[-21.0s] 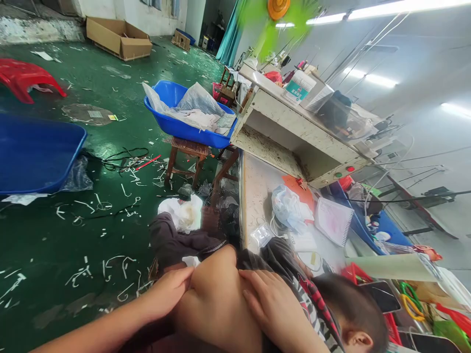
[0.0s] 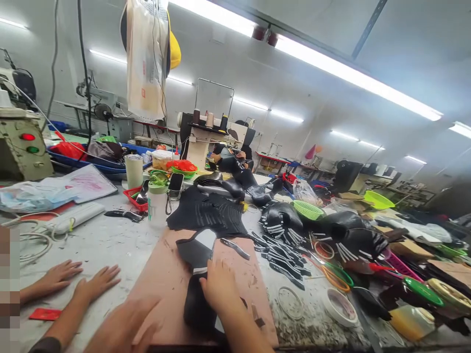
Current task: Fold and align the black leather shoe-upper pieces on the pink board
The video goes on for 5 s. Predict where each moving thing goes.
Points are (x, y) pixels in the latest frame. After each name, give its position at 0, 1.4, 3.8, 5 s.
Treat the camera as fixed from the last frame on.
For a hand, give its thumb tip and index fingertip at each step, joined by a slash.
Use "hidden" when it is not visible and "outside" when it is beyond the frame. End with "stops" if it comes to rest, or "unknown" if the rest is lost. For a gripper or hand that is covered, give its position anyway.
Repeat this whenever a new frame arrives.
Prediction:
black leather shoe upper with grey patch: (202, 273) (227, 304) hidden (225, 299)
translucent water bottle with green lid: (157, 202) (157, 202) (164, 197) (64, 228)
left hand: (156, 318)/(161, 296) (211, 332)/(215, 316) (160, 203)/(153, 199) (208, 331)/(209, 296)
right hand: (204, 280)/(208, 264) (243, 274)/(235, 273) unknown

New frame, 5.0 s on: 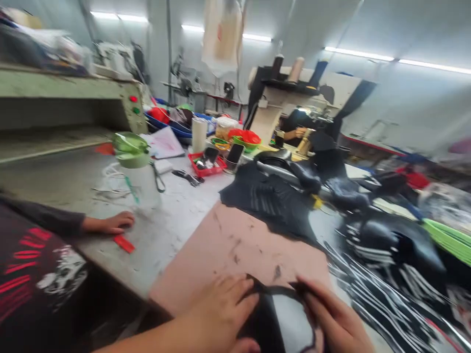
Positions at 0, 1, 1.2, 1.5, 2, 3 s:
black leather shoe upper with grey patch: (278, 319) (268, 322) (268, 324) (270, 324) (275, 323) (281, 320)
left hand: (250, 347)/(256, 299) (252, 347)/(253, 307) (255, 343)/(253, 304) (258, 352)/(256, 307) (251, 345)/(259, 304) outside/(277, 305)
right hand: (307, 298)/(299, 286) (256, 273)/(262, 279) (257, 277)/(262, 283) (261, 282)/(262, 287) (288, 285)/(292, 287) (295, 291)/(285, 284)

